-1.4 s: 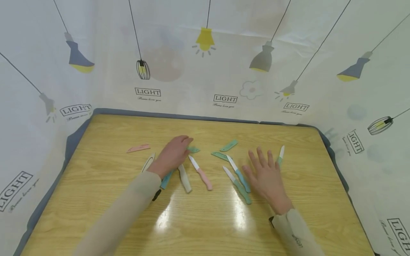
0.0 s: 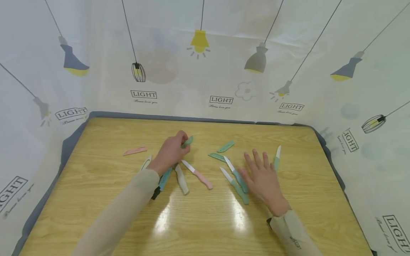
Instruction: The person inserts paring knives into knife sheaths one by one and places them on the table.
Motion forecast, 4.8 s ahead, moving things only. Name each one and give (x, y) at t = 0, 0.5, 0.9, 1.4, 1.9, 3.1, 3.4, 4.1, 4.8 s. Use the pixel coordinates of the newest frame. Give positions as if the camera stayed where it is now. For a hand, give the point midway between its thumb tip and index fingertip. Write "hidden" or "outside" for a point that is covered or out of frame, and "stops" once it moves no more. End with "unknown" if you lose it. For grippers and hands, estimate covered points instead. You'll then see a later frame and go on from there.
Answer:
green knife sheath: (187, 143) (181, 143) (178, 150) (179, 155) (179, 155) (183, 156) (186, 155) (187, 155) (188, 152)
green-handled paring knife: (277, 162) (277, 162) (277, 162) (277, 162) (275, 159) (272, 160) (263, 163) (236, 171) (219, 173)
left hand: (190, 143) (187, 141) (184, 145) (182, 148) (183, 149) (187, 149) (189, 149) (191, 149) (192, 147)
right hand: (241, 160) (244, 159) (259, 154) (273, 153) (272, 161) (270, 162) (260, 163) (233, 172) (219, 172)

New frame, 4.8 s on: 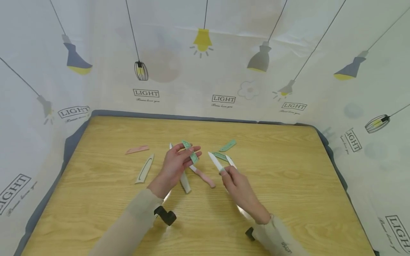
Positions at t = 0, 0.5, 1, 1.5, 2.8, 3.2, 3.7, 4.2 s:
green knife sheath: (191, 151) (191, 151) (190, 150) (191, 150) (194, 153) (196, 154) (199, 156) (202, 158)
green-handled paring knife: (223, 172) (217, 175) (214, 175) (211, 176) (210, 174) stops
left hand: (194, 146) (194, 145) (193, 144) (194, 145) (197, 147) (199, 148) (202, 150) (206, 153)
right hand: (221, 172) (216, 175) (212, 175) (209, 175) (208, 173) stops

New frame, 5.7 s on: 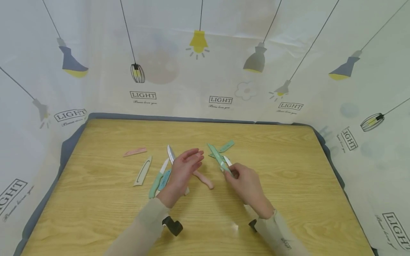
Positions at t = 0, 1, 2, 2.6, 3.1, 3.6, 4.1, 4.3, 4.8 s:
green knife sheath: (215, 154) (254, 147) stops
green-handled paring knife: (225, 168) (258, 159) stops
cream knife sheath: (143, 171) (143, 171) (143, 171) (143, 171) (143, 171) (143, 171) (143, 171) (145, 166) (144, 163)
left hand: (201, 151) (176, 154) (152, 151) (152, 150) (145, 147) (149, 154) (150, 159) stops
right hand: (225, 170) (257, 161) (258, 161) (261, 158) (259, 158) (257, 159) (257, 160) (257, 160) (251, 160)

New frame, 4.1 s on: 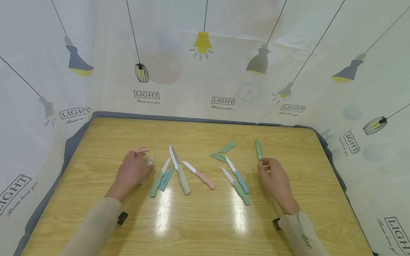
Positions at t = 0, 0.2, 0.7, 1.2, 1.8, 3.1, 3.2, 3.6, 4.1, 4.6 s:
cream knife sheath: (149, 163) (148, 165) (147, 162) (144, 157) (142, 158) (144, 159) (144, 159) (146, 159) (151, 159) (155, 159)
cream-handled steel knife: (179, 169) (179, 169) (179, 169) (179, 169) (179, 169) (178, 168) (179, 168) (180, 168) (185, 159) (195, 159)
left hand: (152, 159) (152, 162) (151, 160) (151, 153) (148, 151) (148, 151) (148, 151) (149, 150) (154, 151) (158, 151)
right hand: (258, 161) (258, 161) (252, 161) (223, 166) (192, 169) (184, 172) (185, 171) (186, 172) (189, 163) (196, 163)

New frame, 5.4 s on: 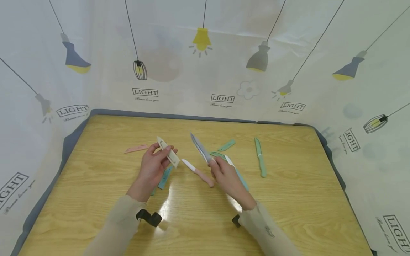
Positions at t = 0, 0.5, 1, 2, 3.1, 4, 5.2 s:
cream knife sheath: (168, 152) (168, 150) (171, 149) (177, 150) (186, 156) (191, 158) (193, 159)
cream-handled steel knife: (209, 161) (211, 171) (211, 179) (211, 181) (209, 180) stops
left hand: (170, 143) (169, 142) (171, 142) (181, 143) (190, 149) (194, 151) (195, 151)
right hand: (210, 162) (213, 175) (212, 179) (211, 181) (209, 179) stops

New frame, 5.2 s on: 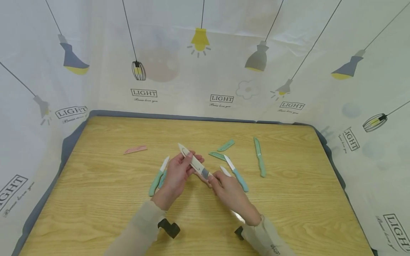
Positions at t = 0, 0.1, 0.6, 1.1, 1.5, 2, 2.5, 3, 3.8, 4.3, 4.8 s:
cream knife sheath: (192, 159) (192, 159) (193, 161) (195, 161) (196, 162) (195, 163) (197, 163) (213, 157) (251, 147) (264, 146) (269, 148)
cream-handled steel knife: (209, 178) (209, 178) (209, 177) (209, 176) (209, 176) (210, 176) (212, 177) (225, 173) (259, 164) (270, 161) (274, 162)
left hand: (195, 151) (195, 151) (197, 152) (198, 153) (199, 154) (197, 154) (199, 155) (190, 154) (174, 152) (172, 151) (170, 152)
right hand: (210, 177) (210, 177) (210, 177) (209, 175) (209, 175) (208, 174) (213, 178) (226, 175) (257, 170) (267, 167) (272, 167)

